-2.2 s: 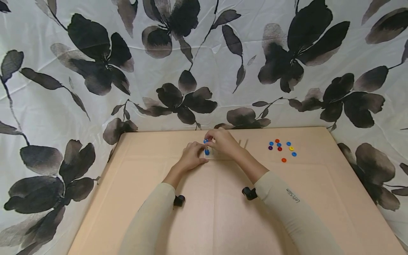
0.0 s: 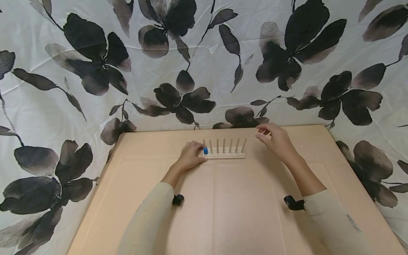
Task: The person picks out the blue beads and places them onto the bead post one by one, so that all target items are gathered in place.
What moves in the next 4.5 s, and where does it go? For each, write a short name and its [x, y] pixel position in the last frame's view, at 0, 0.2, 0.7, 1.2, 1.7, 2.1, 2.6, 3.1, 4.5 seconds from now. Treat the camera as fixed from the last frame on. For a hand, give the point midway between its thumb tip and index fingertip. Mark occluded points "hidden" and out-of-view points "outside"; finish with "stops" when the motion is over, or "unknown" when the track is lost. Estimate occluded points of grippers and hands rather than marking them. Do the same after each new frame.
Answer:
blue bead: [292, 152] [292, 152] [292, 152] [292, 152] [293, 151] [293, 152] [293, 153] [288, 149] [227, 137]
right hand: [257, 132] [267, 132] [287, 140] [294, 148] [294, 153] [294, 154] [293, 155] [288, 151] [226, 138]

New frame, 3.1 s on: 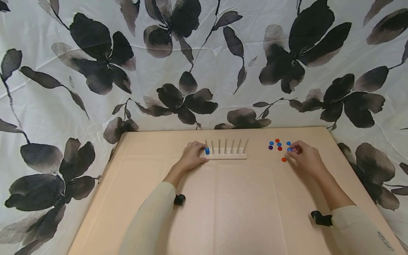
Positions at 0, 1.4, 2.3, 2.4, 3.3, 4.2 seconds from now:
blue bead: [290, 149] [230, 136] [207, 138] [206, 140] [206, 141] [207, 150]
right hand: [289, 152] [228, 138] [205, 141] stops

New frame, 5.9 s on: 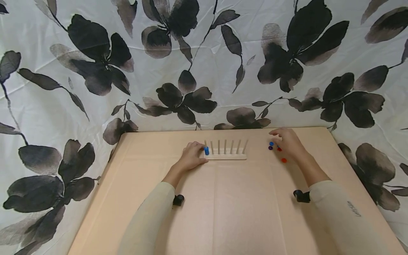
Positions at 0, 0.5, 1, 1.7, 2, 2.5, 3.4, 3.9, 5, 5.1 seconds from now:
blue bead: [272, 144] [272, 144] [271, 145] [271, 144] [272, 143] [272, 141] [264, 133] [252, 131] [215, 133] [213, 134]
right hand: [271, 137] [271, 143] [270, 144] [272, 144] [272, 144] [271, 142] [263, 134] [251, 133] [213, 134] [211, 135]

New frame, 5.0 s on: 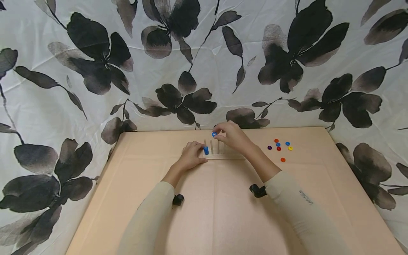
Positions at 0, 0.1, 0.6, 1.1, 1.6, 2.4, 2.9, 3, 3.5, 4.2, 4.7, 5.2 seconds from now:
blue bead: [214, 134] [212, 135] [204, 141] [204, 143] stops
right hand: [212, 135] [210, 136] [202, 142] [202, 146] [202, 146] [206, 141] [220, 136] [224, 136] [254, 137] [278, 139] [277, 144] [278, 146]

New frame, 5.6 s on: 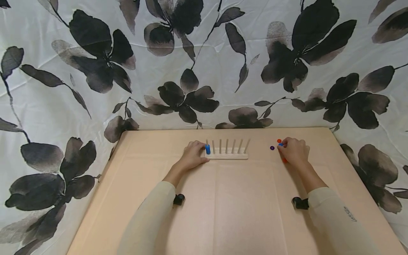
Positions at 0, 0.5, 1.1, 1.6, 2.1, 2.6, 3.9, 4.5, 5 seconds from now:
blue bead: [281, 145] [281, 144] [281, 142] [274, 138] [261, 132] [241, 131] [208, 138] [207, 141] [208, 145]
right hand: [281, 146] [280, 146] [280, 143] [274, 139] [260, 133] [239, 132] [205, 140] [205, 144] [207, 141]

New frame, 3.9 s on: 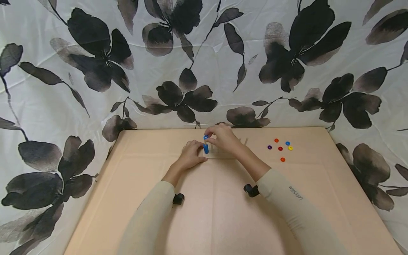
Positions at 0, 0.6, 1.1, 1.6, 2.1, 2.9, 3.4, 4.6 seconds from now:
right hand: [204, 139] [203, 143] [205, 140] [212, 135] [237, 134] [281, 133] [288, 139] [286, 145]

